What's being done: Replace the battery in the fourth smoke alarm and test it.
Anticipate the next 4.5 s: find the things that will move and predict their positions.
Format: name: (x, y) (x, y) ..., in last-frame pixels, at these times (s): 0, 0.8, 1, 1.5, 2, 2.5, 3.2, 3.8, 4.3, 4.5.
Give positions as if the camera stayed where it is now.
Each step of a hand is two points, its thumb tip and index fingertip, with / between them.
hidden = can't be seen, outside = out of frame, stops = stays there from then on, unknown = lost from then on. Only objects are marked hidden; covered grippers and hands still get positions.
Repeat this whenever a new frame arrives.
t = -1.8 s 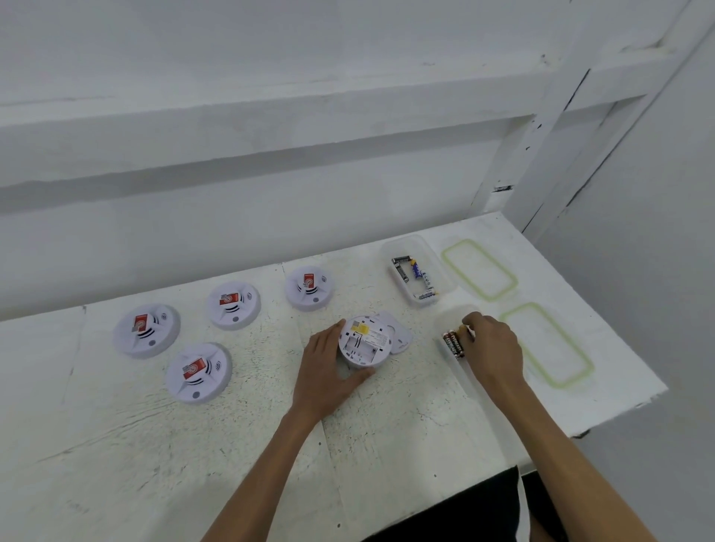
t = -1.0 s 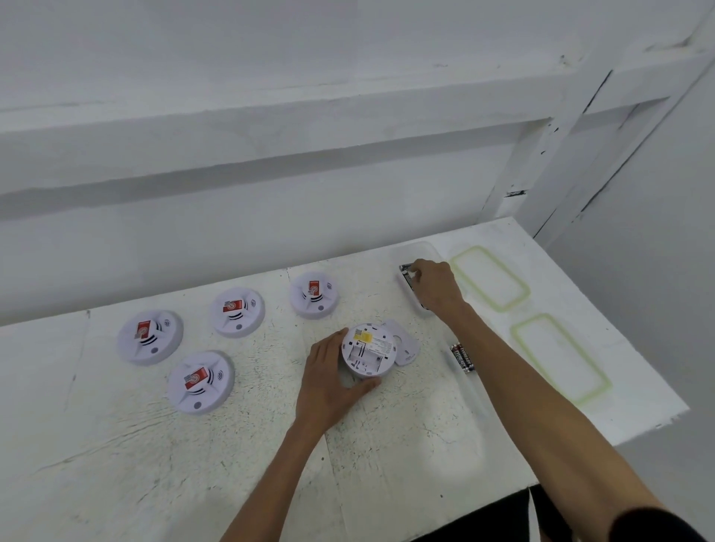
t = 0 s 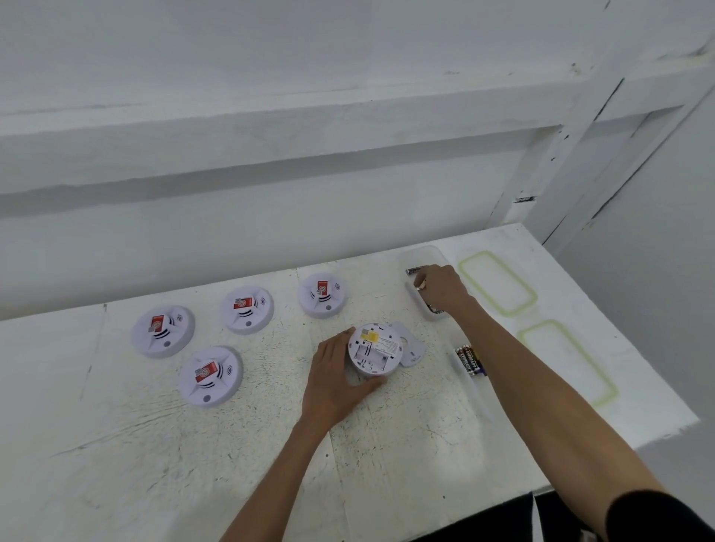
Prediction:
black and silver AA battery: (420, 284) (377, 344) (368, 348) (368, 354) (369, 359) (369, 362) (372, 355) (373, 358) (380, 363) (381, 363)
black and silver AA battery: (413, 270) (413, 270) (413, 270) (413, 270) (413, 270) (413, 270) (413, 270) (414, 268) (390, 315) (387, 340)
left hand: (386, 377)/(353, 332) (386, 375)/(354, 332) (385, 374)/(356, 331) (377, 372)/(355, 331) (376, 376)/(351, 333) (377, 376)/(353, 335) (384, 376)/(366, 349) (389, 381)/(350, 328) (389, 382)/(359, 337) (388, 393)/(354, 327)
right hand: (427, 287)/(420, 285) (369, 347)/(366, 337) (366, 351)/(364, 343) (356, 346)/(362, 346) (359, 373)/(358, 344) (362, 376)/(362, 353) (436, 272)/(423, 267) (422, 264)/(421, 259) (394, 300)/(400, 305) (389, 320)/(395, 328)

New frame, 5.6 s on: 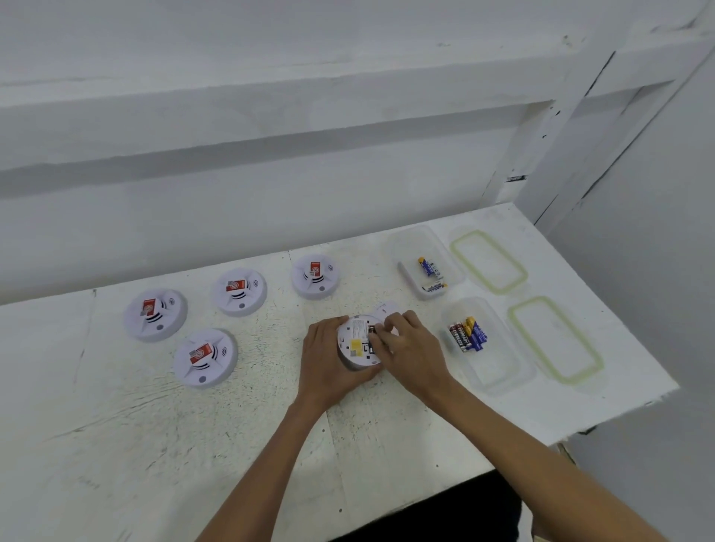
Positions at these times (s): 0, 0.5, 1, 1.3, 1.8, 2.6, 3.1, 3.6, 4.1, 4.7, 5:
round white smoke alarm: (362, 342) (346, 323) (344, 320) (351, 327) (352, 327) (350, 327) (346, 319) (348, 311) (345, 336) (349, 320) (347, 320)
white round mounting plate: (387, 313) (386, 318) (376, 307) (351, 321) (352, 322) (350, 321) (342, 311) hidden hidden hidden hidden
black and silver AA battery: (372, 334) (352, 321) (353, 319) hidden hidden hidden hidden hidden hidden hidden hidden
left hand: (380, 360)/(348, 322) (369, 340)/(330, 308) (367, 340)/(317, 301) (372, 345)/(316, 299) (372, 345)/(316, 298) (370, 346)/(332, 307) (339, 323)/(326, 309) (340, 329)/(327, 303) (320, 321)/(310, 312) (357, 335)/(331, 301) (354, 335)/(331, 301)
right hand: (374, 335)/(383, 335) (381, 326)/(394, 308) (370, 315)/(390, 283) (352, 333)/(350, 289) (353, 333)/(350, 290) (350, 335)/(363, 305) (362, 327)/(357, 305) (366, 303)/(364, 308) (349, 314)/(350, 334) (365, 314)/(353, 319) (362, 313)/(354, 319)

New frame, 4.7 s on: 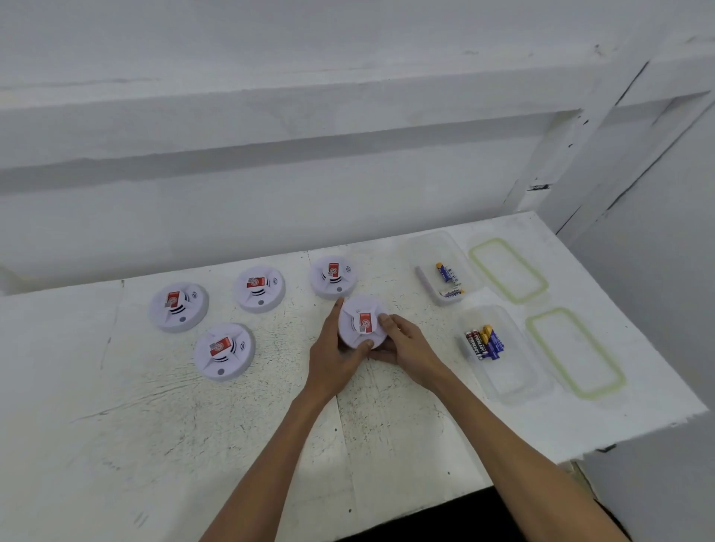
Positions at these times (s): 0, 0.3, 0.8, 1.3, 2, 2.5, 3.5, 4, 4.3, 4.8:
left hand: (373, 337)/(347, 302) (369, 337)/(348, 302) (369, 338)/(347, 302) (366, 337)/(348, 304) (343, 325)/(342, 304) stops

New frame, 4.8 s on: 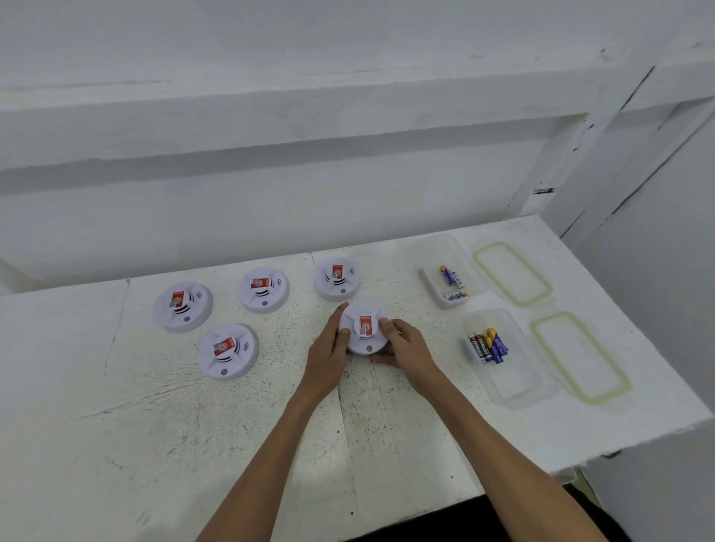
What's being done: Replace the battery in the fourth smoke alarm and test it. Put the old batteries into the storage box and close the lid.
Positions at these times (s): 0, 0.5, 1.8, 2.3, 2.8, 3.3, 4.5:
round white smoke alarm: (365, 326) (348, 326) (321, 332) stops
clear lid with green rim: (513, 274) (513, 274) (513, 274) (513, 274) (517, 253) (453, 259) (448, 259)
left hand: (346, 327)/(346, 307) (362, 348)/(341, 306) (371, 328)/(361, 307) (442, 280)/(437, 259) (430, 280)/(417, 266) (434, 260)/(427, 269) (434, 260)/(415, 256)
right hand: (382, 320)/(374, 329) (366, 316)/(358, 327) (406, 286)/(403, 290) (531, 264)/(525, 263) (526, 260)/(535, 250) (446, 296)/(447, 264) (466, 255)/(468, 255)

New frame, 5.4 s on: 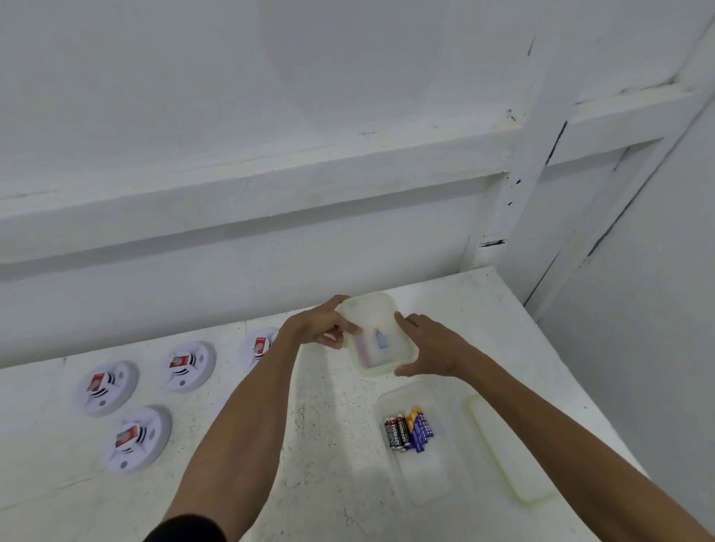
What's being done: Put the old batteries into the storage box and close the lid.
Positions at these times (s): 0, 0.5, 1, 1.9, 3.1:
clear lid with green rim: (516, 447) (516, 447) (506, 433) (415, 441) (414, 454)
left hand: (361, 334)/(358, 306) (376, 384)/(360, 376) (384, 434)/(383, 431) (380, 443)/(376, 437) (394, 470)/(399, 404)
right hand: (395, 373)/(399, 311) (466, 390)/(498, 356) (506, 421)/(519, 391) (426, 428)/(452, 416) (439, 531)/(440, 410)

